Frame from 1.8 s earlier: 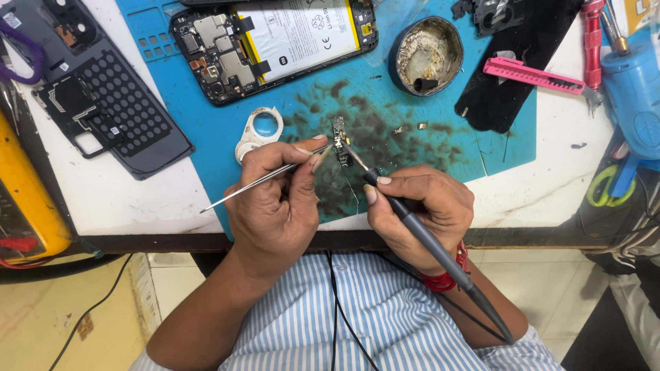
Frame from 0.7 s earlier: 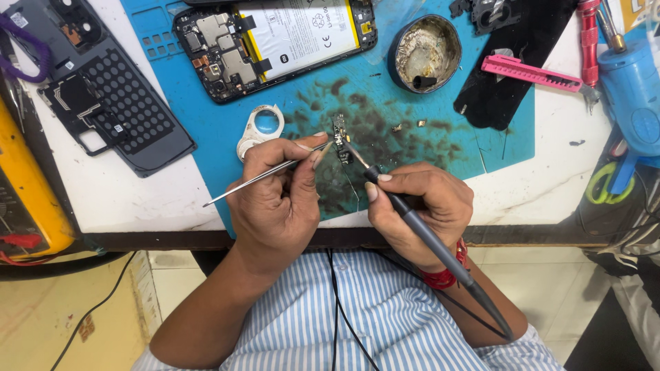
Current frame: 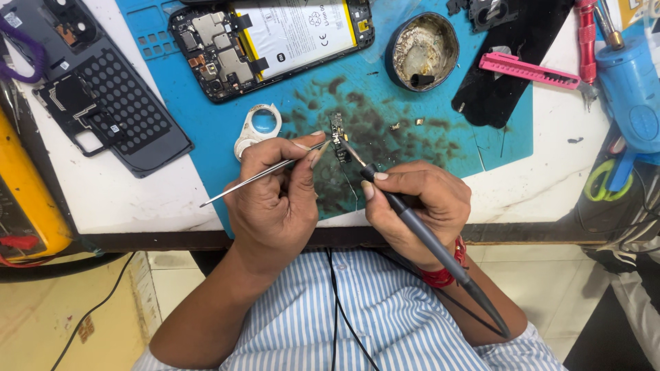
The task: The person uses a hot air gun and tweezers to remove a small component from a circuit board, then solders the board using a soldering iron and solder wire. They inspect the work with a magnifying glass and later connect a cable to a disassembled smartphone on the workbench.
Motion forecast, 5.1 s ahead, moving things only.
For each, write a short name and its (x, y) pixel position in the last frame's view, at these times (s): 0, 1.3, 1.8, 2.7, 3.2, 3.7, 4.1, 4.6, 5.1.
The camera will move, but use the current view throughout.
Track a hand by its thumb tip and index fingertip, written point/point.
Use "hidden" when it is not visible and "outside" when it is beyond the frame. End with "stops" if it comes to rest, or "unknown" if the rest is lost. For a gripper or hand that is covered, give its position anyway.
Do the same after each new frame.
grey soldering iron: (423, 234) (426, 235) (426, 224) (427, 236) (419, 229) (369, 218) (401, 213) (448, 225) (457, 232)
metal tweezers: (266, 172) (267, 173) (258, 178) (270, 181) (231, 190) (225, 151) stops
white magnifying loupe: (259, 130) (259, 130) (259, 130) (238, 123) (306, 194) (273, 162) (298, 164) (333, 175) (331, 176)
small circuit board: (339, 137) (339, 137) (339, 137) (339, 137) (339, 137) (330, 155) (341, 163) (334, 145) (332, 143)
left hand: (310, 155)/(297, 146) (309, 156)/(299, 148) (311, 169)/(290, 158) (252, 150)/(208, 123) (313, 212)/(286, 184) (283, 176)/(252, 148) (310, 184)/(282, 149) (340, 193)/(324, 160) (342, 189)/(322, 159)
right hand: (370, 186)/(385, 180) (372, 186)/(385, 183) (385, 182)/(399, 167) (387, 186)/(394, 165) (378, 181)/(388, 159) (337, 172)/(358, 150) (368, 182)/(391, 157) (404, 183)/(413, 173) (392, 183)/(404, 175)

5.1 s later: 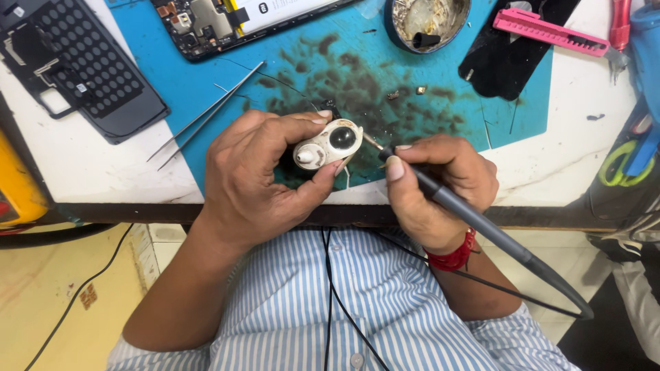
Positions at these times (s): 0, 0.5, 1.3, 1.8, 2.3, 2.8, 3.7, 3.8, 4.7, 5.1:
grey soldering iron: (466, 213) (459, 218) (454, 220) (449, 222) (448, 222) (449, 224) (454, 220) (465, 207) (551, 142) (480, 215)
right hand: (396, 156)/(410, 148) (382, 162)/(400, 156) (375, 163)/(394, 159) (371, 164)/(390, 160) (373, 163)/(392, 159) (371, 165)/(390, 160) (382, 160)/(398, 154) (402, 150)/(419, 143) (475, 45)/(492, 48) (405, 146)/(419, 143)

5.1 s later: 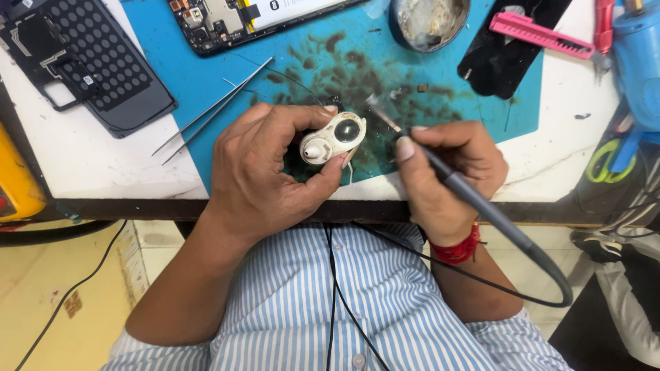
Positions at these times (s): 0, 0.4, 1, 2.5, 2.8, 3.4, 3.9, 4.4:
grey soldering iron: (480, 203) (451, 211) (447, 212) (448, 215) (452, 212) (457, 212) (456, 209) (455, 203)
right hand: (408, 139)/(421, 136) (382, 159)/(398, 153) (376, 158)/(392, 152) (377, 158)/(393, 153) (395, 153)/(411, 152) (403, 156)/(420, 154) (398, 151)/(415, 147) (401, 144)/(418, 137)

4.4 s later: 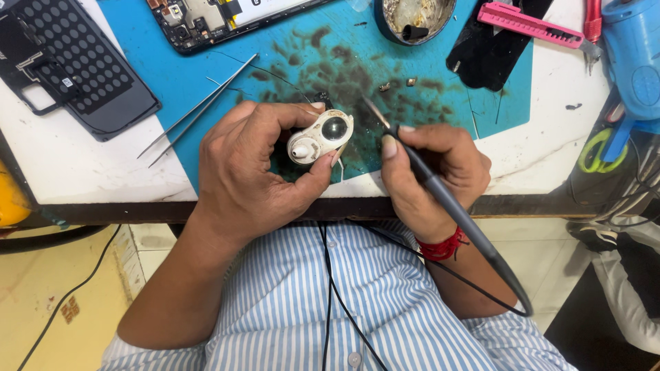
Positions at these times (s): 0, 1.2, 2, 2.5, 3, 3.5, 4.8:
grey soldering iron: (445, 198) (434, 169) (441, 160) (440, 160) (436, 159) (451, 163) (443, 206)
right hand: (390, 139)/(407, 132) (380, 109)/(397, 105) (390, 103)/(406, 98) (388, 101)/(405, 97) (386, 99)/(400, 96) (406, 106)/(415, 105) (374, 162)/(389, 151)

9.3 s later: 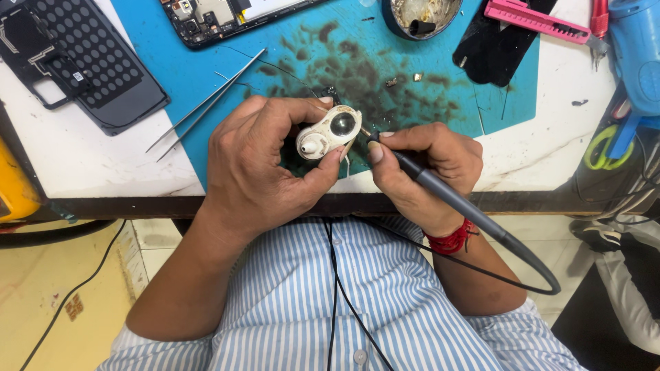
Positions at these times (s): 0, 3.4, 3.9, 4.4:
white magnifying loupe: (329, 133) (400, 24) stops
small circuit board: (331, 94) (346, 98) (379, 89) (443, 76)
right hand: (376, 146)/(391, 140) (343, 116)/(357, 93) (394, 105)/(404, 80) (458, 96)/(456, 69)

